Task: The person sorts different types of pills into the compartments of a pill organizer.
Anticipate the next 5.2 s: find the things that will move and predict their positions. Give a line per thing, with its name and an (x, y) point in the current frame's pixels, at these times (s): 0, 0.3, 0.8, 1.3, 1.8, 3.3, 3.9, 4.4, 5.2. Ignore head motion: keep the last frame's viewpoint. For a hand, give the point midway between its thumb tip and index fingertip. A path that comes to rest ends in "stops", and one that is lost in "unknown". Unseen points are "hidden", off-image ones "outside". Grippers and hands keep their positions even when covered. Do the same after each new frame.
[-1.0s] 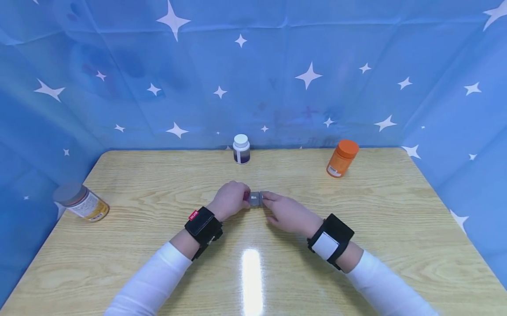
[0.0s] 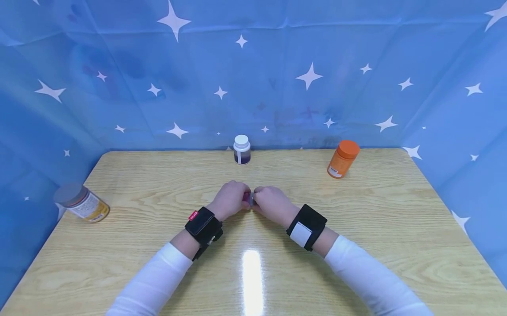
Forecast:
dark purple and white pill bottle: (242, 153) (242, 153) (242, 153) (242, 153) (242, 153) (243, 153) (248, 189) (261, 233) (261, 234)
white bottle cap: (242, 140) (242, 140) (242, 140) (242, 140) (242, 140) (242, 141) (243, 176) (261, 224) (261, 226)
left hand: (249, 203) (249, 202) (248, 202) (246, 204) (246, 204) (244, 148) (253, 184) (265, 233) (266, 234)
right hand: (254, 203) (253, 202) (253, 179) (254, 180) (260, 176) (284, 189) (288, 194) (287, 198) (253, 228)

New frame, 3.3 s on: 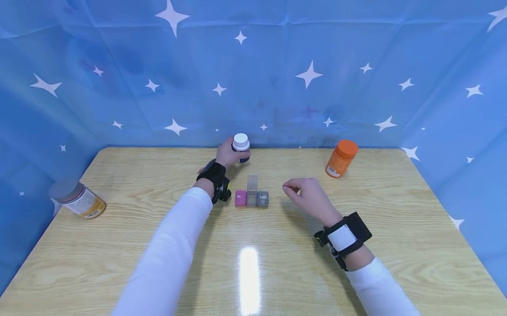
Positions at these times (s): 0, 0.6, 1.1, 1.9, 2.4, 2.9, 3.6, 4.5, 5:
dark purple and white pill bottle: (242, 151) (245, 188) (258, 231) stops
white bottle cap: (241, 139) (241, 174) (258, 223) stops
left hand: (243, 146) (251, 183) (262, 232) stops
right hand: (282, 188) (286, 193) (284, 197) (250, 226) (252, 228) (254, 217) (252, 227) stops

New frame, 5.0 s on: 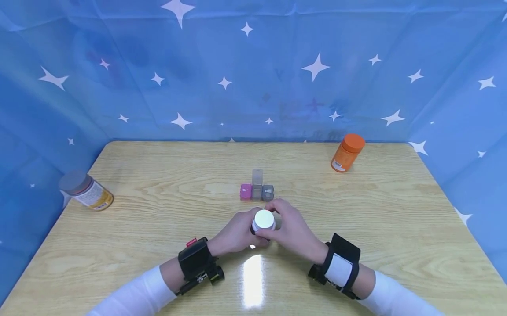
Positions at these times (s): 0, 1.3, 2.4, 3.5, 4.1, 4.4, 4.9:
dark purple and white pill bottle: (264, 226) (265, 226) (264, 226) (265, 226) (267, 224) (277, 187) (266, 184)
white bottle cap: (265, 219) (277, 199) (345, 201) (350, 203) stops
left hand: (268, 229) (267, 230) (267, 230) (247, 190) stops
right hand: (258, 220) (275, 197) (330, 198) (256, 224) (261, 219) (274, 189) (265, 179)

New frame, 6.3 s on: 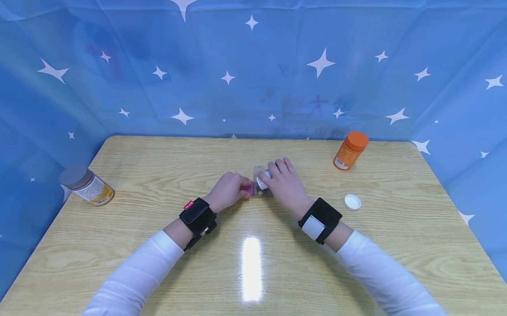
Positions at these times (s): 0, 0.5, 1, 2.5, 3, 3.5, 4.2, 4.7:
dark purple and white pill bottle: (265, 179) (281, 185) (266, 220) stops
white bottle cap: (353, 202) (353, 202) (353, 202) (353, 202) (351, 200) (350, 199) (277, 214) (265, 214)
left hand: (251, 190) (252, 190) (251, 190) (277, 218) stops
right hand: (266, 176) (274, 187) (261, 220) (269, 220) (341, 198) (346, 200) (270, 214) (261, 217)

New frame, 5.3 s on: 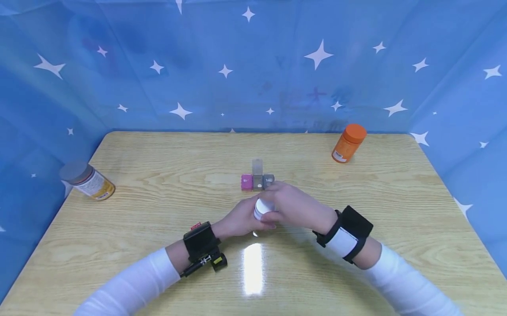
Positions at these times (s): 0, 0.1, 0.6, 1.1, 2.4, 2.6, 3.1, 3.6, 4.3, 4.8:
dark purple and white pill bottle: (261, 212) (261, 213) (264, 211) (264, 212) (265, 213) (265, 212) (266, 212) (265, 212) (289, 190) (358, 163)
white bottle cap: (263, 206) (263, 206) (265, 206) (265, 206) (266, 207) (265, 206) (266, 206) (266, 206) (295, 181) (365, 154)
left hand: (274, 211) (274, 211) (274, 213) (274, 215) (275, 215) (273, 214) (276, 216) (272, 216) (251, 186) (250, 184)
right hand: (259, 211) (259, 211) (256, 203) (256, 205) (257, 207) (256, 208) (267, 215) (262, 213) (288, 189) (355, 163)

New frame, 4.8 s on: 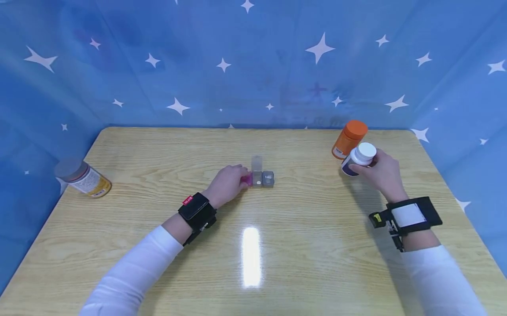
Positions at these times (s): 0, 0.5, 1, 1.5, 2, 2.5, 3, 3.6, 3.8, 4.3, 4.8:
pink and gray pill organizer: (257, 179) (257, 179) (257, 179) (255, 178) (254, 178) (254, 178) (254, 178) (245, 179) stops
right hand: (355, 160) (357, 164) (287, 156) (256, 164) (256, 185) (255, 184) (255, 186) (245, 183) stops

